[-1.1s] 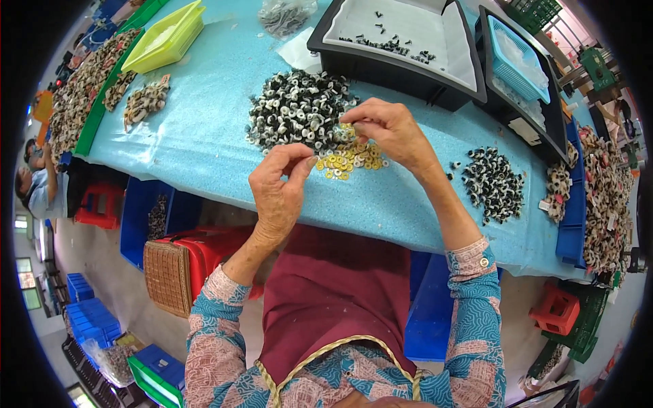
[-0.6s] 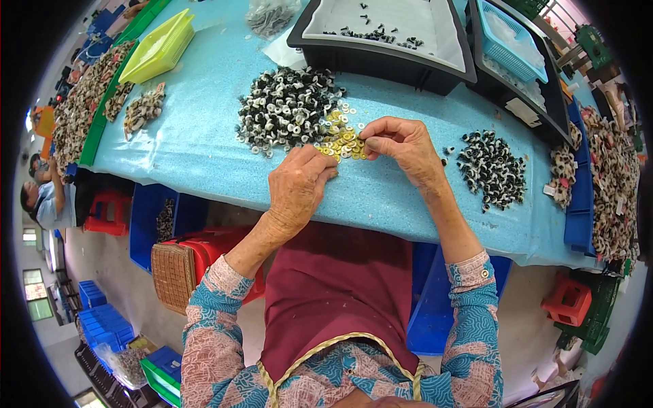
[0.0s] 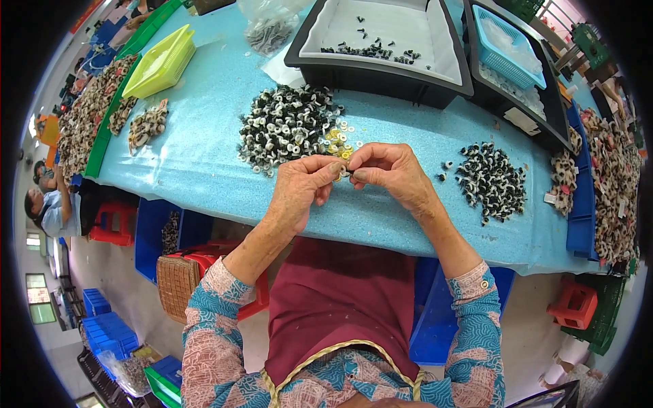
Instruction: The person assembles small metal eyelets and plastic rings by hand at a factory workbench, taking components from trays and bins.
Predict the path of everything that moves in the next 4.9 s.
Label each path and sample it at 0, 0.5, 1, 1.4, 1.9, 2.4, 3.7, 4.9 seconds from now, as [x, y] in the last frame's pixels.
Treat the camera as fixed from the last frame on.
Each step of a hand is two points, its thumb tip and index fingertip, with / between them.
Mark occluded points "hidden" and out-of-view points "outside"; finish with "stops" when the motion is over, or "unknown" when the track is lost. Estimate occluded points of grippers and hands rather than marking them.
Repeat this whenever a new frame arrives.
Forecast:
small black eyelet: [349, 174] [351, 174] [351, 168] [349, 179] [357, 167] [350, 170] [370, 159] [368, 151]
left hand: [338, 162]/[344, 165] [339, 159]/[346, 165] [336, 161]/[346, 163] [335, 159]/[343, 167] [336, 156]/[345, 170] [336, 159]/[348, 166] [334, 145]/[339, 140] [331, 143]/[333, 141]
right hand: [355, 174]/[352, 168] [356, 175]/[352, 169] [358, 171]/[354, 165] [357, 180]/[352, 174] [361, 170]/[359, 165] [358, 170]/[355, 164] [372, 160]/[373, 154] [372, 152]/[373, 145]

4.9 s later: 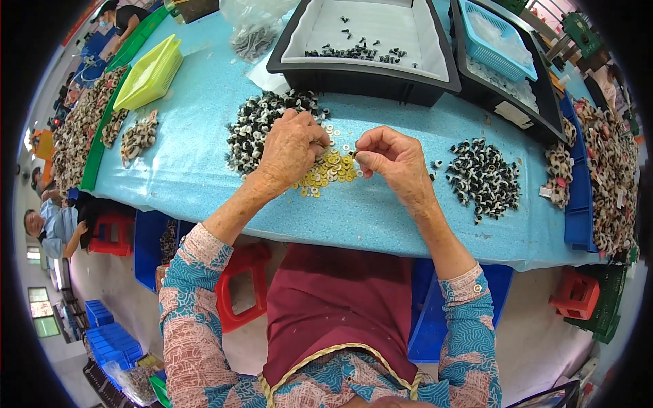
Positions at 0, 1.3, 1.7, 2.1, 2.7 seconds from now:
small black eyelet: [354, 154] [341, 162] [369, 140] [373, 141] hidden
small white plastic ring: hidden [337, 161] [367, 139] hidden hidden
left hand: [318, 147]/[320, 145] [333, 158]/[330, 151] [300, 182]/[296, 178] [307, 197]/[304, 196] [304, 186]/[302, 179]
right hand: [358, 155]/[359, 148] [348, 162]/[339, 151] [374, 135]/[362, 136] [375, 140]/[370, 139] [346, 226]/[344, 217]

